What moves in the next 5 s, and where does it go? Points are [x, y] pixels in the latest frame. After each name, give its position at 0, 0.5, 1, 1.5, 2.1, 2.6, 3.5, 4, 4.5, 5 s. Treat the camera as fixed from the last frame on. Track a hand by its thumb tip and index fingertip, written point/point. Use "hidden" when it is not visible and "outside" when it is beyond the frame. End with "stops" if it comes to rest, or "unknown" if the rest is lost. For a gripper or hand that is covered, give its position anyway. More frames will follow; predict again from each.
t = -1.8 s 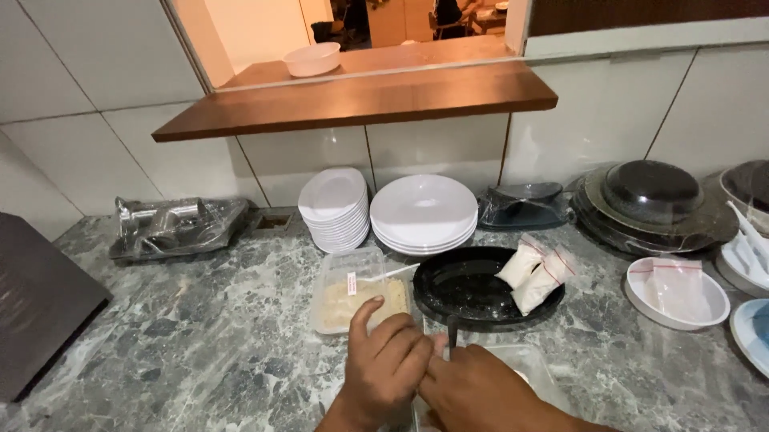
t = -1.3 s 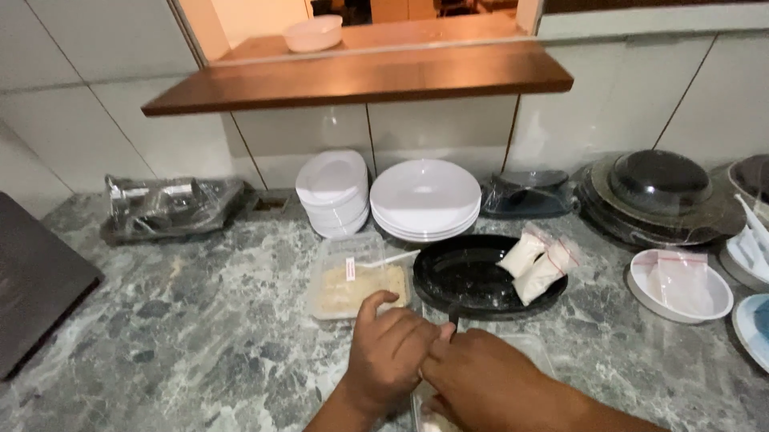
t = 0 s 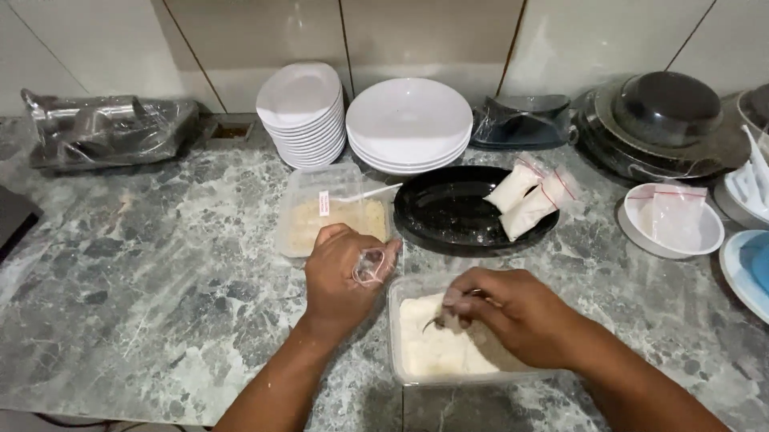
small clear zip bag: [371, 266] [395, 278] [397, 275] [399, 277] [398, 276] [398, 276] [413, 283] [396, 264] [399, 265] [402, 268]
metal spoon: [442, 316] [478, 323] [467, 295] [449, 298] [455, 298] [484, 294] [434, 298] [470, 303] [452, 300] [457, 296]
left hand: [399, 244]/[384, 251] [419, 266]/[405, 277] [420, 265]/[408, 267] [424, 266]/[410, 266] [424, 265]/[409, 268] [424, 269]/[408, 275] [434, 287]/[414, 292] [418, 277]/[413, 255] [418, 268]/[413, 249] [423, 268]/[415, 260]
right hand: [459, 302]/[450, 307] [510, 300]/[493, 290] [489, 283]/[477, 271] [464, 292]/[465, 293] [478, 279]/[469, 271] [520, 253]/[504, 250] [457, 321]/[444, 308] [512, 289]/[493, 274] [472, 288]/[460, 276] [478, 276]/[472, 274]

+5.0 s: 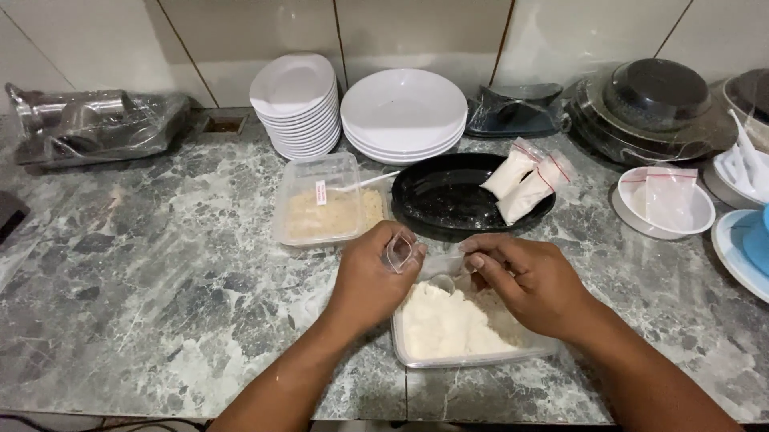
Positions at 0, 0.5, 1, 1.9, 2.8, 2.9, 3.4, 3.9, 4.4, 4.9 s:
small clear zip bag: [400, 252] [395, 251] [405, 259] [407, 262] [411, 263] [412, 262] [411, 263] [366, 236] [397, 253] [398, 255]
metal spoon: [457, 277] [466, 275] [468, 276] [482, 254] [451, 258] [450, 261] [449, 265] [468, 281] [451, 291] [447, 293]
left hand: [421, 252]/[414, 244] [420, 244]/[409, 238] [434, 259]/[417, 246] [425, 260]/[415, 249] [429, 266]/[419, 250] [427, 266]/[418, 256] [427, 262]/[414, 264] [401, 229]/[391, 233] [419, 249]/[410, 247] [418, 250]/[410, 247]
right hand: [477, 257]/[471, 256] [491, 249]/[478, 235] [492, 253]/[478, 240] [547, 227]/[532, 217] [497, 283]/[479, 280] [493, 291]/[476, 283] [490, 296]/[473, 282] [502, 272]/[486, 256] [466, 286]/[454, 265] [465, 286]/[454, 264]

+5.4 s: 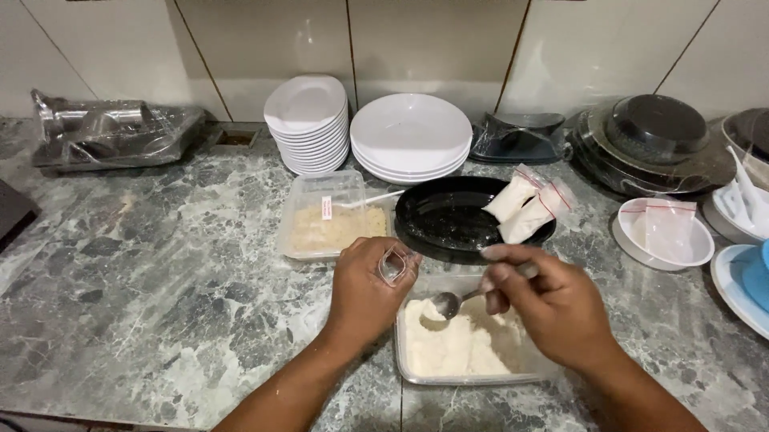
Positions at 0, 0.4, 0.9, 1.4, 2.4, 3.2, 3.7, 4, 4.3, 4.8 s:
small clear zip bag: [392, 266] [400, 278] [414, 283] [371, 257] [386, 262] [419, 285] [418, 283] [364, 243] [387, 261] [398, 271]
metal spoon: [469, 295] [477, 269] [439, 290] [477, 295] [475, 292] [443, 291] [447, 292] [444, 301] [442, 309] [438, 307]
left hand: [416, 261]/[409, 255] [422, 287]/[414, 263] [433, 278]/[421, 278] [401, 244]/[391, 250] [415, 256]/[408, 256] [433, 290]/[430, 272] [433, 291]/[426, 281] [399, 244]/[394, 249] [413, 262]/[406, 261] [422, 271]/[413, 267]
right hand: [498, 274]/[485, 257] [536, 247]/[521, 239] [463, 308]/[448, 295] [531, 288]/[514, 269] [505, 265]/[488, 249] [476, 317]/[462, 300] [492, 330]/[478, 317] [515, 303]/[500, 288] [463, 314]/[451, 289] [462, 308]/[452, 281]

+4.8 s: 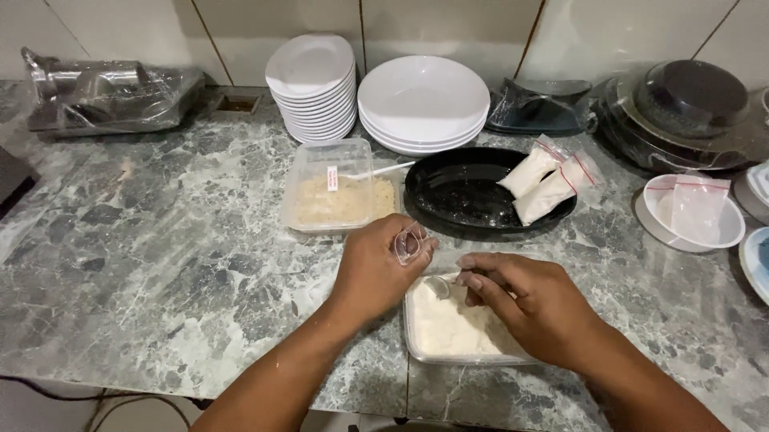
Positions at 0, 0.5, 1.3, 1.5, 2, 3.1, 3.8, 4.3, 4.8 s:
small clear zip bag: [407, 246] [409, 244] [427, 265] [427, 265] [419, 262] [373, 226] [371, 230] [401, 203] [441, 173]
metal spoon: [449, 284] [473, 276] [459, 265] [455, 268] [466, 257] [475, 285] [462, 279] [449, 274] [449, 274]
left hand: [433, 247]/[423, 243] [431, 246]/[424, 237] [438, 268]/[435, 268] [440, 268]/[439, 260] [442, 264]/[436, 260] [410, 221]/[401, 221] [407, 235]/[385, 214] [424, 237]/[397, 210] [419, 228]/[385, 194]
right hand: [475, 286]/[465, 258] [515, 258]/[496, 239] [500, 282]/[493, 256] [492, 306]/[477, 288] [539, 297]/[522, 285] [487, 257]/[479, 226] [369, 268]/[363, 241] [426, 201]/[417, 188] [470, 172]/[468, 166]

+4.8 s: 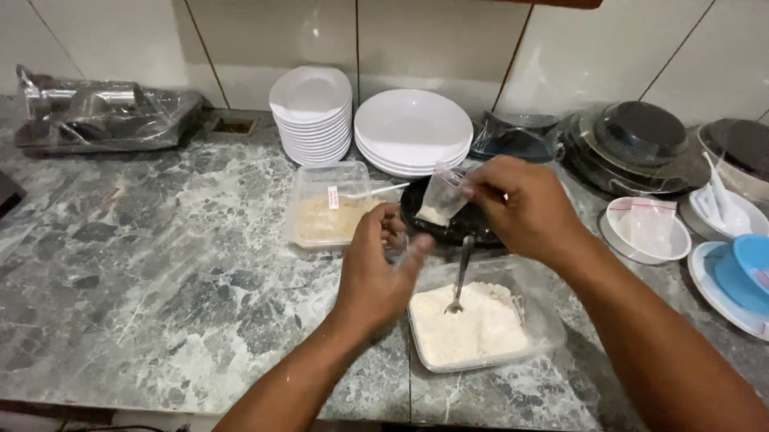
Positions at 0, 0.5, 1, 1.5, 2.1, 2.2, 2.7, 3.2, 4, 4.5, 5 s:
small clear zip bag: [442, 196] [419, 192] [423, 194] [424, 195] [459, 179] [440, 207] [383, 232] [387, 243] [399, 256] [398, 259] [406, 264]
left hand: [428, 244]/[391, 214] [416, 235]/[408, 223] [420, 236]/[421, 242] [407, 219]/[407, 228] [380, 213]/[393, 216] [378, 214]/[390, 216] [398, 261]/[379, 211] [397, 261]/[395, 235] [419, 257]/[414, 234] [423, 242]/[405, 252] [430, 251]/[415, 253]
right hand: [467, 195]/[465, 190] [460, 177]/[456, 175] [464, 168]/[460, 164] [462, 176]/[460, 172] [478, 165]/[478, 169] [469, 171]/[468, 173] [397, 247]/[390, 243] [386, 252]/[393, 257] [395, 284]/[400, 275] [390, 292]/[390, 271] [394, 314]/[407, 288]

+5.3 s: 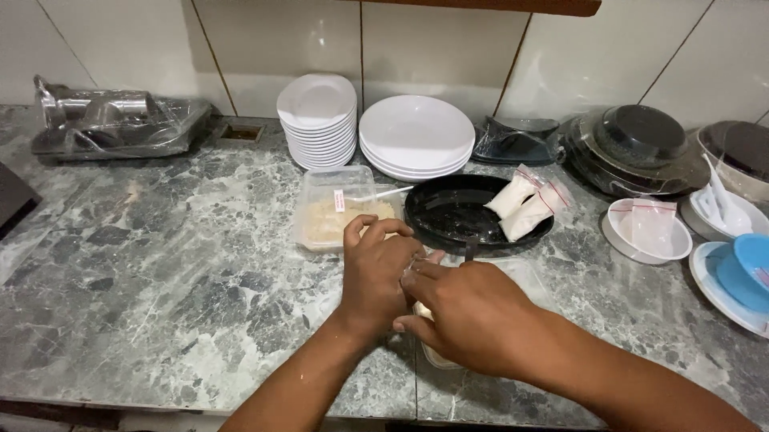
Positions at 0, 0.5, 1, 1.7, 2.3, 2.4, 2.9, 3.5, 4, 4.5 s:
metal spoon: [471, 247] [471, 247] [466, 279] [479, 277] [485, 272] [487, 271] [487, 276] [512, 252] [439, 261] [475, 287]
left hand: [439, 253]/[424, 263] [437, 252]/[421, 266] [448, 260]/[424, 268] [446, 266]/[426, 263] [446, 283]/[430, 268] [446, 281]/[430, 267] [446, 273]/[427, 266] [445, 271]/[431, 268] [453, 272]/[429, 276] [442, 273]/[429, 272]
right hand: [401, 325]/[416, 298] [404, 331]/[412, 296] [468, 264]/[469, 231] [496, 262]/[484, 248] [505, 256]/[499, 236] [510, 253]/[502, 232] [504, 258]/[495, 236] [548, 224]/[545, 211] [458, 260]/[451, 239] [503, 276]/[491, 263]

